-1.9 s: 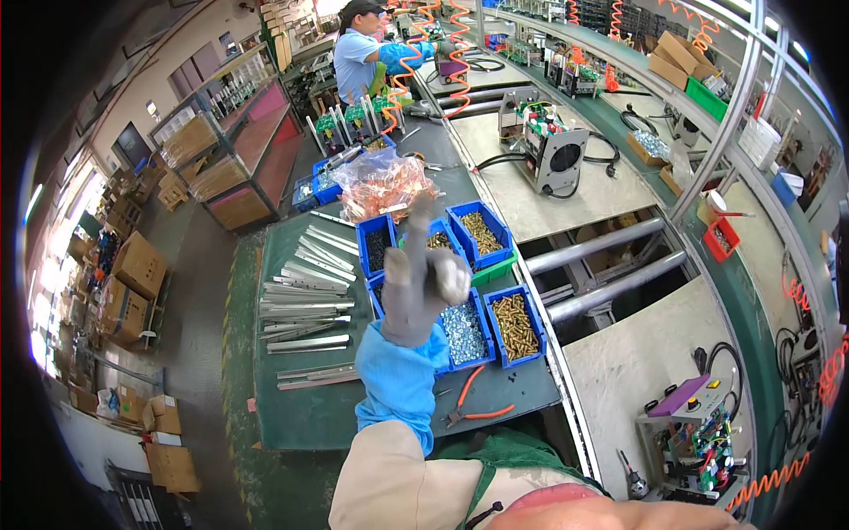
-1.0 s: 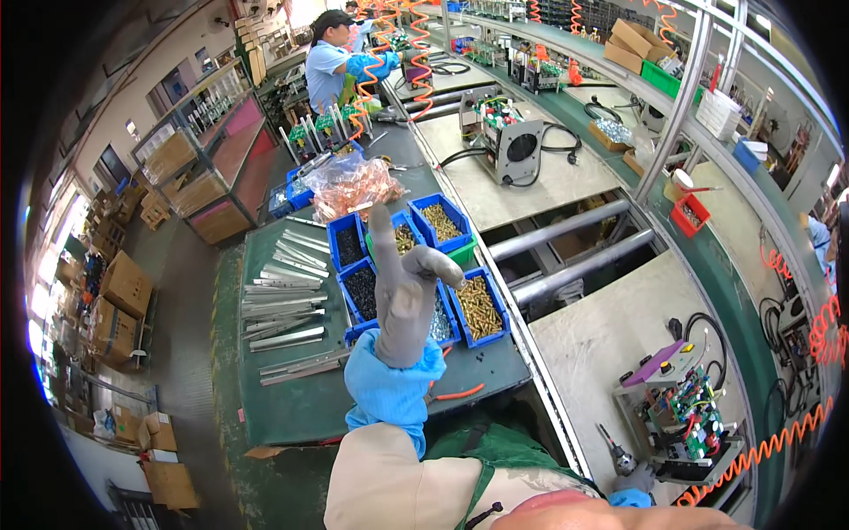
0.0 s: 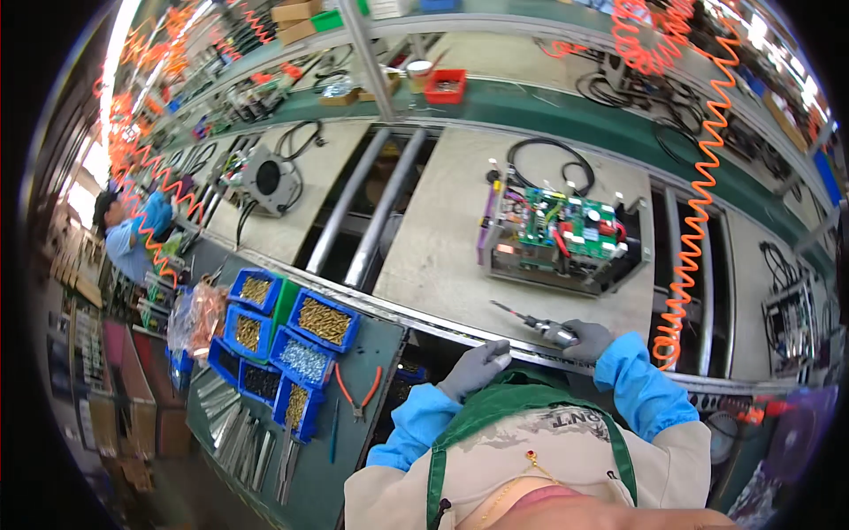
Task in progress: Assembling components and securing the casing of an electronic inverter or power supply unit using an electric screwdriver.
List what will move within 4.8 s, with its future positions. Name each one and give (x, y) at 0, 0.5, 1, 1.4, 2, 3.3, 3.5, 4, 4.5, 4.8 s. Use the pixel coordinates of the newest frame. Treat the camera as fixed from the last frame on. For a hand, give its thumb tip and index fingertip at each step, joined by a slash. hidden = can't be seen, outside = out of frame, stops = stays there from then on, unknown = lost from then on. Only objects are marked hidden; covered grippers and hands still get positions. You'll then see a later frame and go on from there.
silver pneumatic screwdriver: (556, 333) (538, 348) (543, 370) (532, 351) (525, 353) (492, 363) (495, 360) (495, 360) (476, 346) (536, 338)
silver metal support bar: (291, 454) (291, 454) (291, 454) (291, 454) (291, 454) (291, 454) (291, 454) (291, 454) (290, 458) (256, 418)
brass screw: hidden hidden hidden hidden hidden (417, 307) (420, 306) (420, 305) (395, 290) (472, 256)
left hand: (508, 355)/(506, 340) (513, 298)/(534, 314) (512, 314)/(538, 326) (367, 329)/(358, 320) (327, 310)/(323, 305) (404, 305)/(402, 296) (408, 301)/(405, 292) (408, 303)/(407, 284) (294, 448)/(283, 444) (252, 409)/(242, 410)
right hand: (568, 352)/(564, 328) (568, 362)/(557, 362) (559, 374)/(544, 379) (548, 371)/(534, 356) (536, 374)/(526, 353) (510, 403)/(491, 342) (513, 401)/(496, 338) (509, 397)/(492, 334) (491, 378)/(481, 319) (544, 379)/(539, 314)

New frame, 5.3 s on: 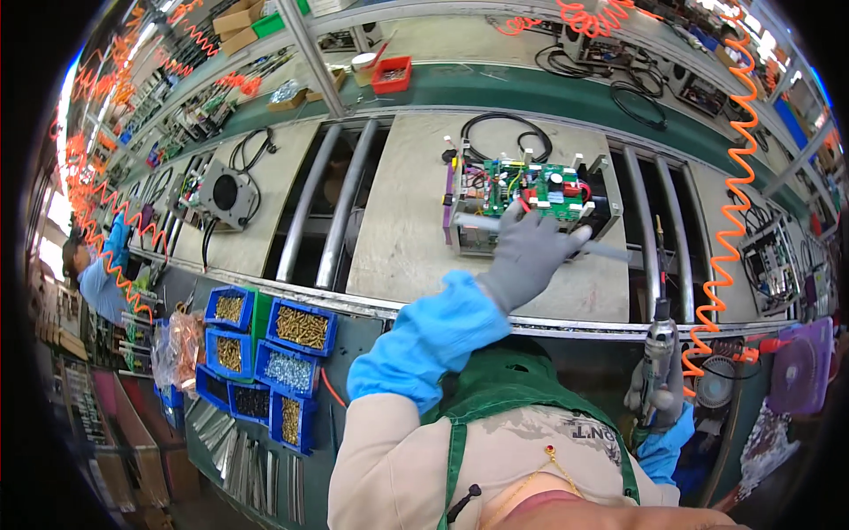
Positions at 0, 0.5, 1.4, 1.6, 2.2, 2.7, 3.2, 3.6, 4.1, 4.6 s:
silver pneumatic screwdriver: (659, 348) (644, 356) (632, 347) (626, 347) (608, 340) (582, 324) (580, 317) (580, 307) (604, 312) (609, 305)
silver metal support bar: (541, 238) (529, 202) (516, 197) (518, 197) (506, 197) (507, 198) (510, 198) (513, 196) (541, 197) (547, 201)
brass screw: (658, 221) (647, 236) (628, 225) (621, 222) (595, 220) (564, 215) (564, 213) (566, 207) hidden hidden
left hand: (550, 244)/(578, 233) (546, 213)/(549, 190) (527, 199)/(536, 173) (533, 206)/(555, 191) (523, 203)/(535, 188) (518, 204)/(534, 189) (521, 204)/(537, 188) (500, 211)/(495, 180) (533, 210)/(529, 190) (301, 353)/(295, 349)
right hand: (654, 394)/(666, 325) (640, 400)/(652, 339) (627, 395)/(638, 329) (624, 395)/(632, 324) (602, 395)/(615, 322) (579, 367)/(592, 307) (580, 338)/(578, 299) (606, 327)/(581, 296) (623, 333)/(602, 316) (620, 325)/(605, 304)

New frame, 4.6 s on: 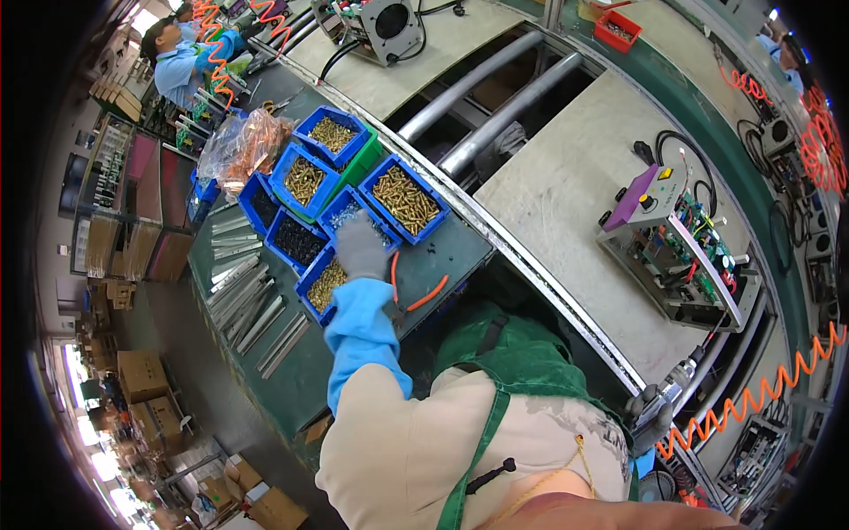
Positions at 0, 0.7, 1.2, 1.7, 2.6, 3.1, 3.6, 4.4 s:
left hand: (386, 224)/(380, 216) (347, 221)/(342, 215) (685, 248)/(701, 243) (720, 292)/(732, 290) (711, 292)/(731, 296) (710, 292)/(723, 296) (711, 298)/(718, 293) (706, 295)/(720, 283)
right hand: (669, 408)/(669, 380) (664, 409)/(680, 376) (659, 409)/(675, 374) (646, 406)/(670, 372) (656, 407)/(674, 373) (652, 404)/(677, 373) (651, 407)/(675, 374) (658, 408)/(677, 374)

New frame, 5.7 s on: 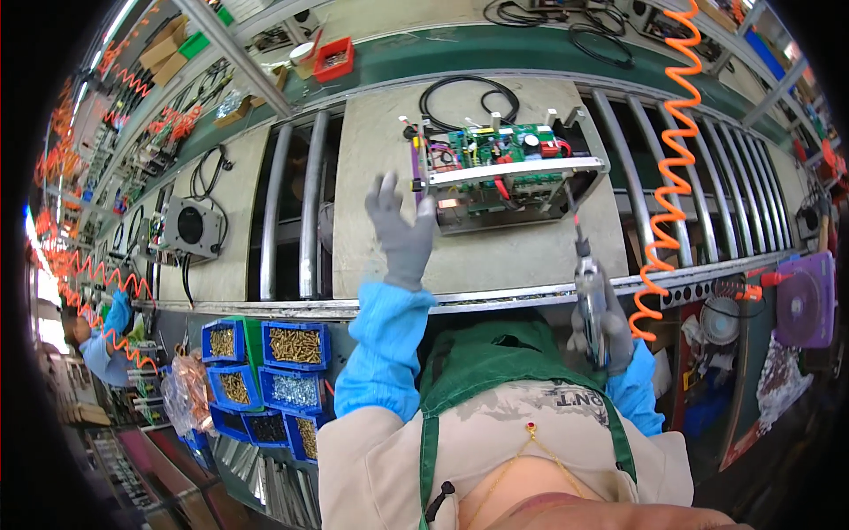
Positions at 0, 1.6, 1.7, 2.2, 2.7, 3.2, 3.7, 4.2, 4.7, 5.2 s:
silver pneumatic screwdriver: (589, 288) (449, 320) (444, 323) (423, 344) (436, 341) (468, 324) (544, 304) (563, 286) (541, 293) (542, 294)
brass screw: hidden hidden (285, 332) (329, 331) (338, 328) (360, 287) (449, 228) (513, 185) stops
left hand: (443, 207)/(411, 177) (289, 338)/(282, 331) (290, 334)/(285, 326) (315, 331)/(315, 324) (328, 326)/(334, 309) (302, 388)/(304, 388) (277, 372)/(275, 373) (494, 175)/(492, 164) (503, 164)/(498, 159) (509, 166)/(503, 158)
right hand: (600, 318)/(593, 267) (477, 348)/(450, 292) (470, 354)/(436, 299) (455, 374)/(410, 320) (470, 362)/(449, 347) (500, 346)/(484, 333) (575, 340)/(543, 316) (572, 323)/(555, 299) (539, 328)/(534, 309) (542, 304)/(543, 273)

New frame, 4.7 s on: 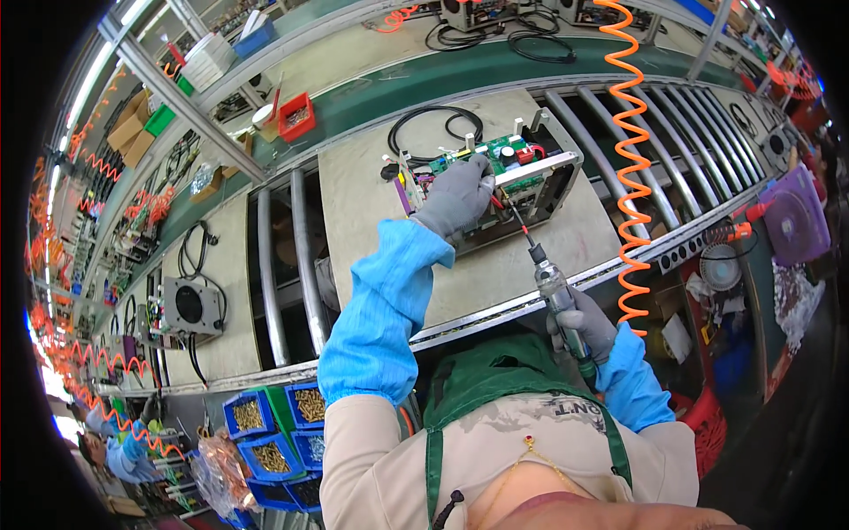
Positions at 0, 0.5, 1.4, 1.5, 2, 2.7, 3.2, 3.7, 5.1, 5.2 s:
left hand: (488, 179)/(482, 176) (495, 180)/(487, 174) (489, 176)/(489, 171) (488, 175)/(491, 170) (486, 183)/(489, 177) (487, 196)/(488, 177) (494, 201)/(488, 179) (512, 225)/(516, 198) (386, 245)/(382, 238) (379, 195)/(381, 190)
right hand: (561, 319)/(550, 304) (562, 291)/(553, 266) (558, 300)/(542, 267) (559, 300)/(542, 266) (561, 300)/(543, 265) (552, 302)/(545, 259) (550, 303)/(544, 260) (564, 334)/(548, 293) (601, 210)/(598, 183) (577, 197)/(584, 167)

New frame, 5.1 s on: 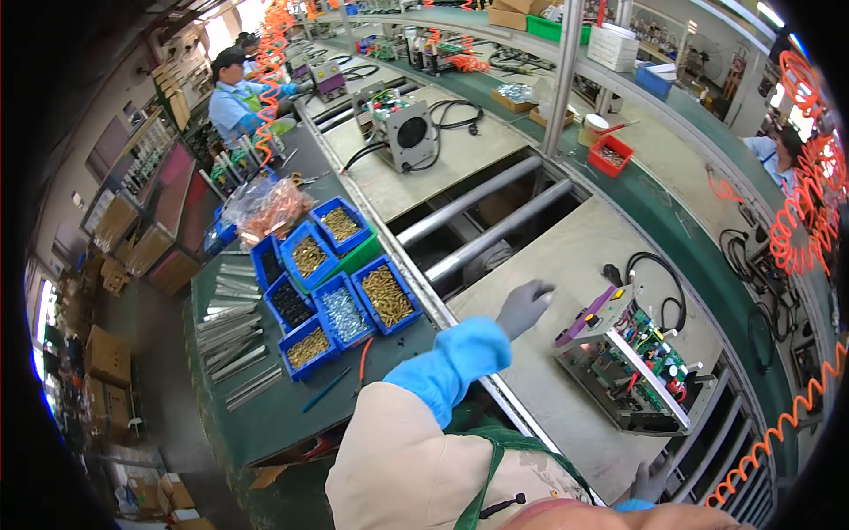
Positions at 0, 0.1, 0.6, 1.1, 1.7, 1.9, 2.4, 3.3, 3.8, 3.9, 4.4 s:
silver pneumatic screwdriver: hidden hidden hidden hidden hidden hidden hidden hidden hidden (591, 523) (561, 483)
open inverter chassis with purple panel: (630, 363) (627, 359) (629, 366) (639, 358) (616, 354) (606, 372) (610, 383) (627, 385) (618, 384) stops
silver metal support bar: (649, 375) (647, 375) (636, 384) (682, 360) (661, 351) (645, 350) (644, 358) (657, 357) (650, 348) stops
left hand: (550, 301)/(553, 294) (590, 276)/(592, 274) (613, 296)/(619, 303) (591, 368)/(596, 356) (589, 293)/(589, 286) (537, 331)/(537, 321) (602, 296)/(606, 306) (571, 314)/(579, 314) (537, 351)/(539, 345) (525, 358)/(531, 355) (533, 484)/(555, 464)
right hand: (641, 466)/(664, 452) (647, 440)/(674, 432) (648, 419)/(676, 414) (691, 361)/(704, 343) (570, 432)/(599, 435) (600, 446)/(636, 438) (617, 455)/(651, 438) (628, 456)/(659, 449) (603, 508)/(625, 494) outside/(607, 528) (566, 518)/(584, 498)

